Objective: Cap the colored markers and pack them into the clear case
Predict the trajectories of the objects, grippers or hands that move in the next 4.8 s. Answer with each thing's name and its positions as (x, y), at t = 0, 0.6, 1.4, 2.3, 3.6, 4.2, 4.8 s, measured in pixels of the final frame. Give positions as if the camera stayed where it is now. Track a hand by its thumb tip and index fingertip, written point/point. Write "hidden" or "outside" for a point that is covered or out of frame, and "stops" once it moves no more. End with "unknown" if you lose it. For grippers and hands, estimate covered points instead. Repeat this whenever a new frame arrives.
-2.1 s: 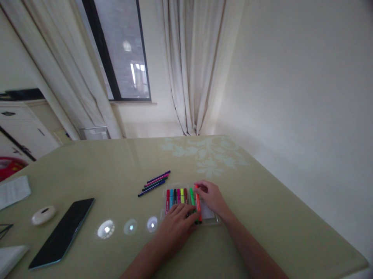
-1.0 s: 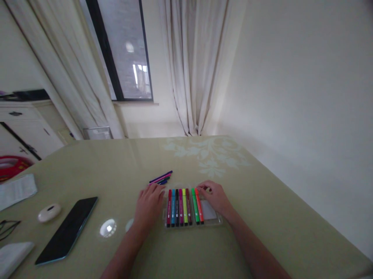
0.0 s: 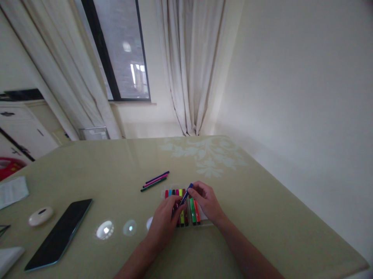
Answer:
dark blue marker: (185, 197) (197, 203) (195, 205) (192, 203) stops
dark green marker: (154, 184) (154, 184) (154, 184) (164, 187) (197, 203) (196, 204) (194, 203)
left hand: (182, 205)/(184, 201) (193, 224)/(196, 216) (190, 221)/(196, 209) (163, 190)/(164, 190) (191, 223)/(202, 211) (193, 224)/(199, 210) (148, 188)/(148, 187)
right hand: (188, 189)/(188, 193) (196, 190)/(195, 186) (195, 193)/(195, 192) (191, 189)/(190, 190) (198, 194)/(194, 188) (198, 195)/(195, 192) (198, 187)/(196, 188)

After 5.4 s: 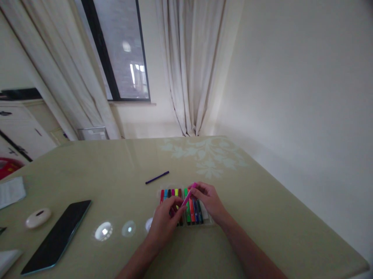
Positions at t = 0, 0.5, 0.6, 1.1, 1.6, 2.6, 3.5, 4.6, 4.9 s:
pink marker: (188, 196) (202, 198) (203, 199) (201, 199) (200, 201) (197, 204) (197, 201) stops
dark purple marker: (157, 177) (157, 177) (157, 177) (157, 177) (157, 177) (157, 177) (157, 177) (200, 195) (202, 201)
left hand: (185, 205)/(185, 205) (192, 225)/(199, 211) (191, 225)/(197, 211) (188, 224)/(195, 210) (188, 224)/(195, 210) (187, 224)/(202, 214) (147, 187)/(150, 177) (194, 220)/(200, 210) (192, 223)/(204, 213)
right hand: (190, 188)/(188, 190) (199, 182)/(200, 181) (199, 183)/(198, 182) (200, 184)/(195, 183) (196, 187)/(196, 185) (194, 189)/(193, 191) (198, 181)/(197, 188) (200, 182)/(198, 179) (201, 191)/(197, 183)

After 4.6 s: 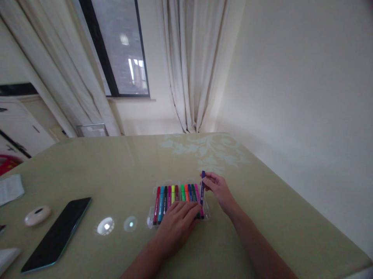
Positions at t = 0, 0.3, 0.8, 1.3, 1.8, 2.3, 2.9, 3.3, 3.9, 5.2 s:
clear plastic marker case: (180, 202) (180, 202) (180, 201) (180, 201) (180, 201) (182, 199) (177, 194) (184, 199) (185, 202) (183, 203)
dark purple marker: (202, 192) (204, 198) (203, 201) (202, 202) (203, 201) (203, 201) hidden hidden hidden hidden
left hand: (196, 218)/(202, 207) (194, 220)/(205, 210) (194, 221)/(206, 210) (193, 220)/(206, 210) (185, 204)/(186, 200) (155, 183)/(156, 194) (183, 198)/(178, 181) (177, 197)/(182, 185) (179, 198)/(184, 187) (182, 198)/(180, 186)
right hand: (201, 179)/(200, 176) (202, 188)/(198, 180) (202, 194)/(198, 184) (200, 190)/(197, 181) (201, 186)/(201, 177) (201, 181)/(201, 186) (189, 196)/(179, 187) (196, 186)/(194, 174) (196, 187)/(192, 181) (197, 188)/(191, 179)

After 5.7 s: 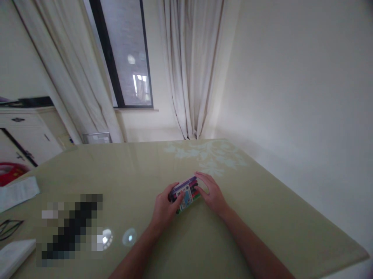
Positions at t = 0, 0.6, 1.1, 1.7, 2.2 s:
clear plastic marker case: (185, 194) (191, 191) (229, 182) (241, 180) (241, 180)
left hand: (183, 192)/(180, 185) (194, 211)/(198, 193) (192, 210)/(196, 198) (195, 215)/(198, 200) (191, 220)/(198, 210)
right hand: (196, 186)/(194, 174) (194, 185)/(191, 183) (230, 174)/(229, 175) (223, 170)/(221, 166) (176, 217)/(170, 203)

